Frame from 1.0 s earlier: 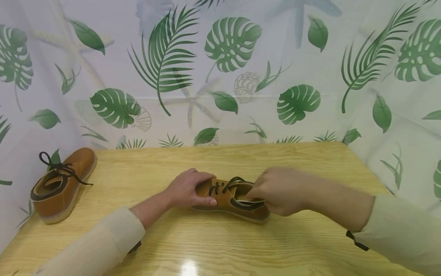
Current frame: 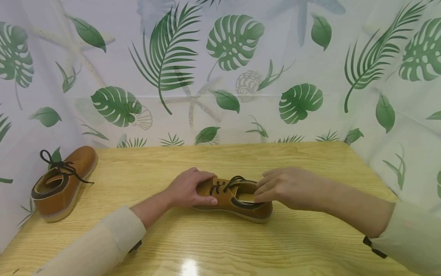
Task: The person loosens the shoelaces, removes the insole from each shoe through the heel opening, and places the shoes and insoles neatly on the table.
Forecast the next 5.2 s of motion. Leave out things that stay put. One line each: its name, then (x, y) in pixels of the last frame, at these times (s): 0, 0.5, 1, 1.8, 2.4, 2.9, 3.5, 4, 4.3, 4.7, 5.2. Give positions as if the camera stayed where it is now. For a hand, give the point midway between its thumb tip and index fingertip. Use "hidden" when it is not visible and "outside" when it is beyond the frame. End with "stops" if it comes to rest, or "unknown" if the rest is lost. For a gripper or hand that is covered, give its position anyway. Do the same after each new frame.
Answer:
tan insole: (246, 197) (250, 196) (258, 191) (294, 146) (336, 138) (361, 137) (356, 160) (357, 168) stops
right hand: (264, 192) (271, 184) (279, 173) (313, 133) (347, 131) (365, 135) (358, 165) (350, 176) (352, 175) (351, 171) (352, 168)

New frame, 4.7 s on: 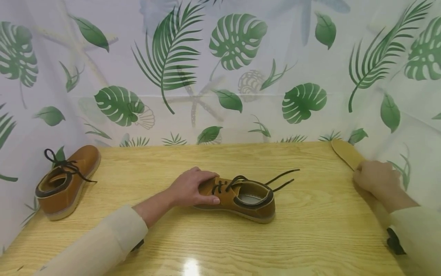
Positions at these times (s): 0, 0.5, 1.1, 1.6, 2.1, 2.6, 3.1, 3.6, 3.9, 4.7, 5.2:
brown leather shoe with untied laces: (232, 197) (232, 197) (231, 199) (231, 203) (228, 202) (218, 198) (211, 197) (205, 195) (199, 193) (185, 192) (175, 191)
left hand: (226, 185) (226, 185) (226, 184) (245, 177) (238, 187) (224, 184) (218, 183) (214, 181) (209, 178) (198, 176) (189, 176)

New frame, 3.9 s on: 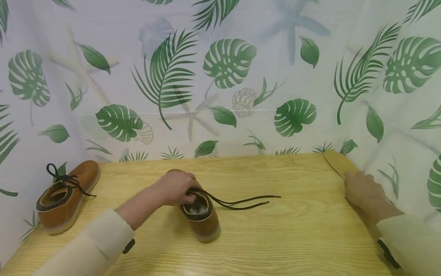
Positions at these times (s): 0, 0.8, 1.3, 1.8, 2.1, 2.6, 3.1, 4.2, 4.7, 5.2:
brown leather shoe with untied laces: (195, 205) (182, 203) (172, 203) (166, 199) (158, 199) (147, 198) (142, 199) (135, 197) (129, 194) (121, 193)
left hand: (205, 190) (194, 188) (186, 189) (179, 185) (173, 184) (163, 185) (159, 184) (165, 181) (160, 180) (153, 179)

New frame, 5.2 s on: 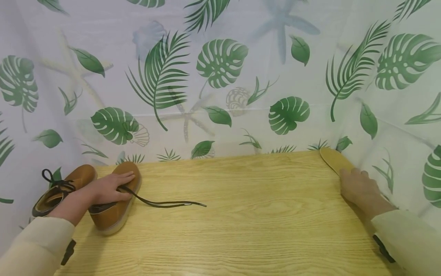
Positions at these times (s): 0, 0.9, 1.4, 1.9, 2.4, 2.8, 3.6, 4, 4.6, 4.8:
brown leather shoe with untied laces: (116, 198) (105, 197) (104, 202) stops
left hand: (149, 182) (138, 182) (113, 168) (88, 183) (90, 184) (91, 183) (91, 183) (91, 183) (87, 181) (81, 179)

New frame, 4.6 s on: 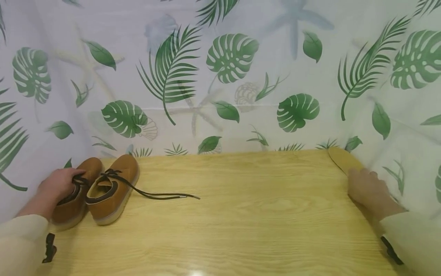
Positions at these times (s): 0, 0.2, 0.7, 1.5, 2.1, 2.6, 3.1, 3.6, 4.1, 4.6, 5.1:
brown leather shoe with tied laces: (76, 193) (73, 191) (66, 173) (87, 163) (114, 163) (133, 167) (155, 175) (177, 184) (203, 194) (214, 201) (211, 204)
left hand: (96, 173) (90, 171) (86, 154) (108, 141) (134, 142) (154, 145) (172, 159) (193, 167) (216, 178) (226, 182) (225, 183)

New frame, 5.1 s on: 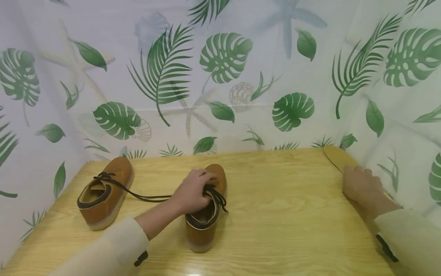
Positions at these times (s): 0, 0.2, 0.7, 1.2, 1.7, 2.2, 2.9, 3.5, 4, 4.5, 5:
brown leather shoe with tied laces: (206, 206) (205, 206) (206, 205) (207, 205) (207, 206) (210, 206) (214, 205) (222, 206) stops
left hand: (221, 184) (221, 186) (215, 185) (212, 183) (211, 183) (212, 184) (214, 185) (213, 189) (206, 193) (203, 191) (214, 185)
right hand: (346, 174) (343, 175) (326, 170) (311, 171) (292, 174) (273, 181) (245, 198) stops

